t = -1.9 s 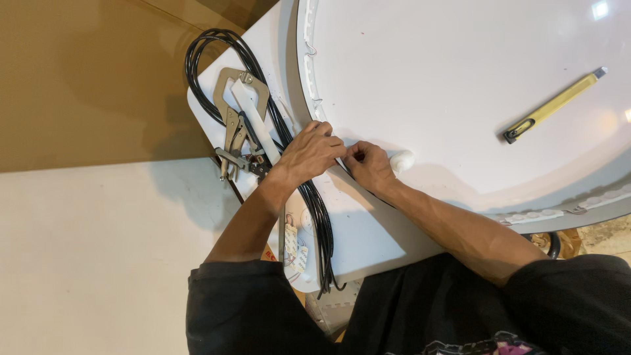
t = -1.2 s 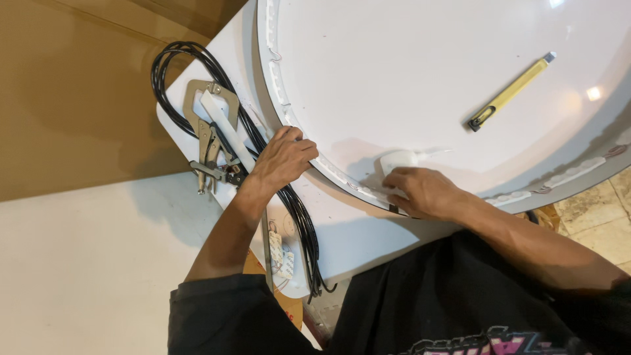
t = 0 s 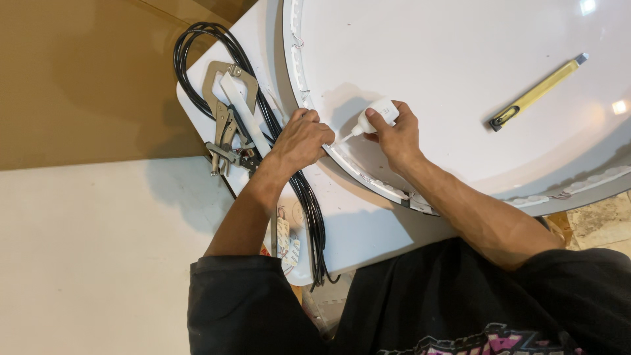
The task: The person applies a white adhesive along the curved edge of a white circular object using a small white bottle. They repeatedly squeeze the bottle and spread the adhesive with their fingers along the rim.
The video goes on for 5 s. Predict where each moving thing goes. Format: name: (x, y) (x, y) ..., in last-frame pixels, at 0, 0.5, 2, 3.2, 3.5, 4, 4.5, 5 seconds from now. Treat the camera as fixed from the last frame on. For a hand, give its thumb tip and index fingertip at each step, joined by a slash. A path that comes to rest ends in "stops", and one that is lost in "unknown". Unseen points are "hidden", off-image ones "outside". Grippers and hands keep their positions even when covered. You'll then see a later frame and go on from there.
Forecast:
small white glue bottle: (378, 115) (366, 116) (358, 130) (353, 121) stops
left hand: (326, 154)/(325, 146) (326, 151)/(324, 145) (328, 152)/(326, 146) (324, 150)/(325, 142) (324, 150)/(325, 143) (320, 148)/(324, 139) (322, 148)/(329, 133) (324, 150)/(330, 137)
right hand: (367, 110)/(379, 108) (355, 120)/(372, 109) (352, 143)/(349, 118) (338, 177)/(330, 149) (341, 176)/(333, 153) (342, 173)/(333, 155) (342, 173)/(332, 151) (340, 172)/(329, 148)

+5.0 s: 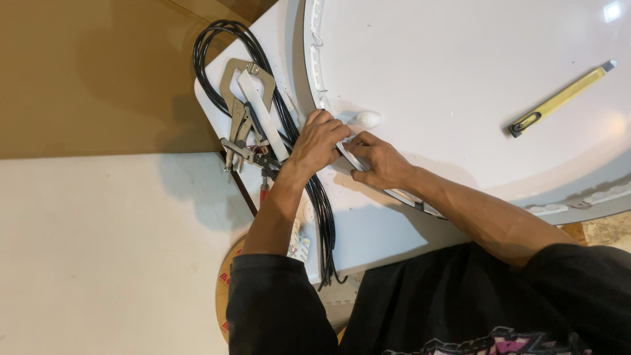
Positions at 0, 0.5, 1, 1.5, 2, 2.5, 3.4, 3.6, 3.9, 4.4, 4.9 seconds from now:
left hand: (337, 149)/(344, 136) (335, 149)/(342, 142) (334, 149)/(341, 144) (337, 150)/(342, 138) (339, 151)/(342, 140) (337, 151)/(343, 139) (336, 154)/(345, 140) (339, 155)/(347, 144) (343, 161)/(350, 150) (351, 196)/(352, 187) (374, 200)/(369, 194)
right hand: (353, 172)/(343, 148) (353, 174)/(349, 150) (355, 175)/(348, 150) (355, 179)/(342, 148) (356, 180)/(342, 150) (357, 176)/(344, 148) (364, 177)/(345, 152) (367, 180)/(347, 157) (372, 184)/(352, 163) (382, 213)/(361, 198) (406, 216)/(381, 205)

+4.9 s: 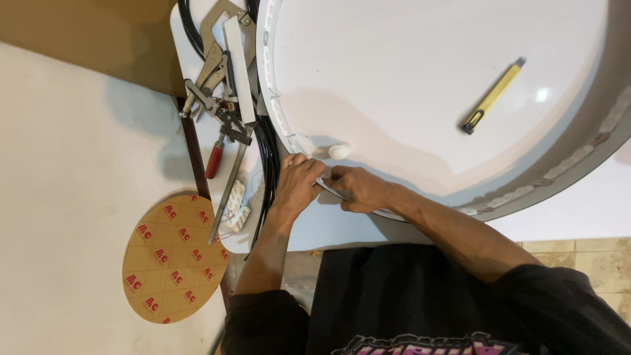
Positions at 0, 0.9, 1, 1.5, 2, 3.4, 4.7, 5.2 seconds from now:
left hand: (321, 184)/(319, 176) (300, 137)/(301, 138) (299, 135)/(300, 139) (299, 144)/(297, 145) (296, 144)/(298, 143) (299, 145)/(303, 143) (299, 147)/(313, 135) (295, 143)/(312, 136)
right hand: (344, 204)/(326, 190) (302, 147)/(309, 143) (302, 145)/(309, 142) (304, 146)/(303, 144) (315, 154)/(313, 138) (311, 142)/(314, 138) (309, 139)/(314, 136) (313, 144)/(321, 139)

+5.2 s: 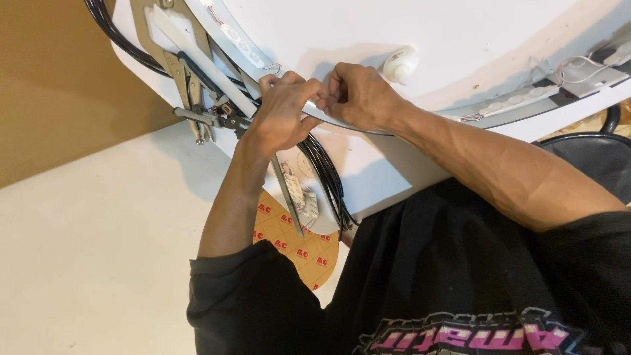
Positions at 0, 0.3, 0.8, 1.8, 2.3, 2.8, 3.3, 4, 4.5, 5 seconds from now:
small white glue bottle: (400, 64) (400, 64) (400, 64) (405, 97) (377, 105) (383, 102) (392, 98) (354, 58) (363, 58) (363, 58)
left hand: (309, 122)/(323, 101) (316, 123)/(322, 114) (322, 123)/(326, 114) (324, 120)/(330, 111) (325, 120)/(327, 111) (323, 119)/(327, 108) (323, 124)/(326, 115) (325, 124)/(330, 114) (323, 120)/(326, 112) (323, 119)/(325, 109)
right hand: (330, 111)/(335, 98) (331, 113)/(337, 99) (338, 113)/(341, 103) (417, 113)/(415, 89) (397, 98)/(389, 100) (373, 97)/(375, 108) (405, 92)/(400, 88) (356, 71)/(361, 34) (352, 139)/(338, 116) (357, 132)/(337, 118)

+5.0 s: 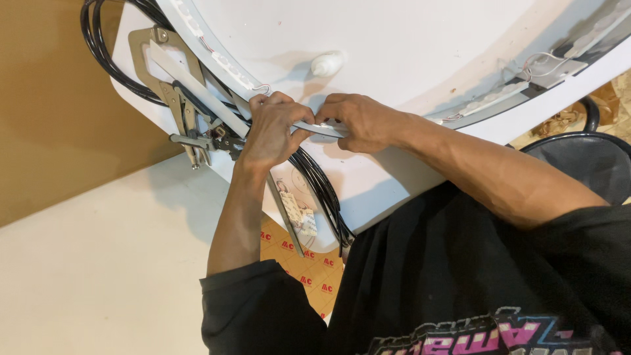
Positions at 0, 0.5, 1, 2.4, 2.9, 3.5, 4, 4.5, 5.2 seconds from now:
left hand: (310, 134)/(312, 124) (311, 133)/(311, 123) (311, 133)/(311, 124) (312, 134)/(307, 119) (312, 124)/(307, 113) (358, 136)/(356, 131) (313, 105)/(316, 83) (315, 120)/(313, 102) (316, 115)/(314, 107)
right hand: (343, 141)/(323, 130) (340, 140)/(321, 128) (338, 143)/(323, 131) (339, 140)/(316, 125) (345, 136)/(320, 123) (386, 152)/(368, 135) (335, 118)/(338, 101) (325, 113)/(322, 107) (325, 113)/(327, 108)

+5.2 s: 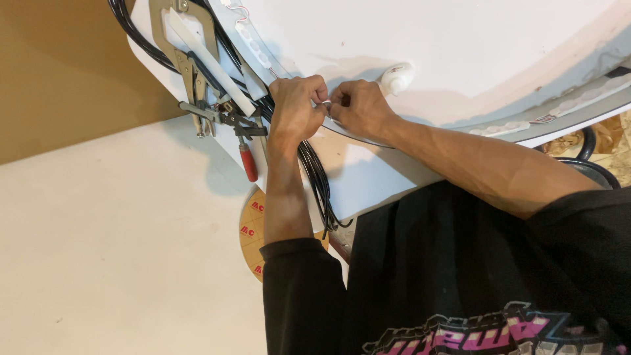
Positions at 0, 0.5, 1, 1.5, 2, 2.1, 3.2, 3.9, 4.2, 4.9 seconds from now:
left hand: (323, 109)/(322, 102) (323, 104)/(327, 102) (324, 103)/(329, 100) (319, 106)/(324, 101) (320, 145)/(322, 129) (322, 146)/(322, 133) (312, 127)/(313, 127) (310, 128)/(313, 128) (314, 128)/(317, 124) (312, 130)/(320, 118)
right hand: (332, 110)/(335, 105) (330, 108)/(330, 108) (330, 113)/(332, 110) (333, 109)/(331, 107) (335, 131)/(330, 127) (338, 134)/(332, 129) (330, 146)/(320, 129) (321, 125)/(319, 119) (323, 122)/(322, 118) (325, 124)/(327, 118)

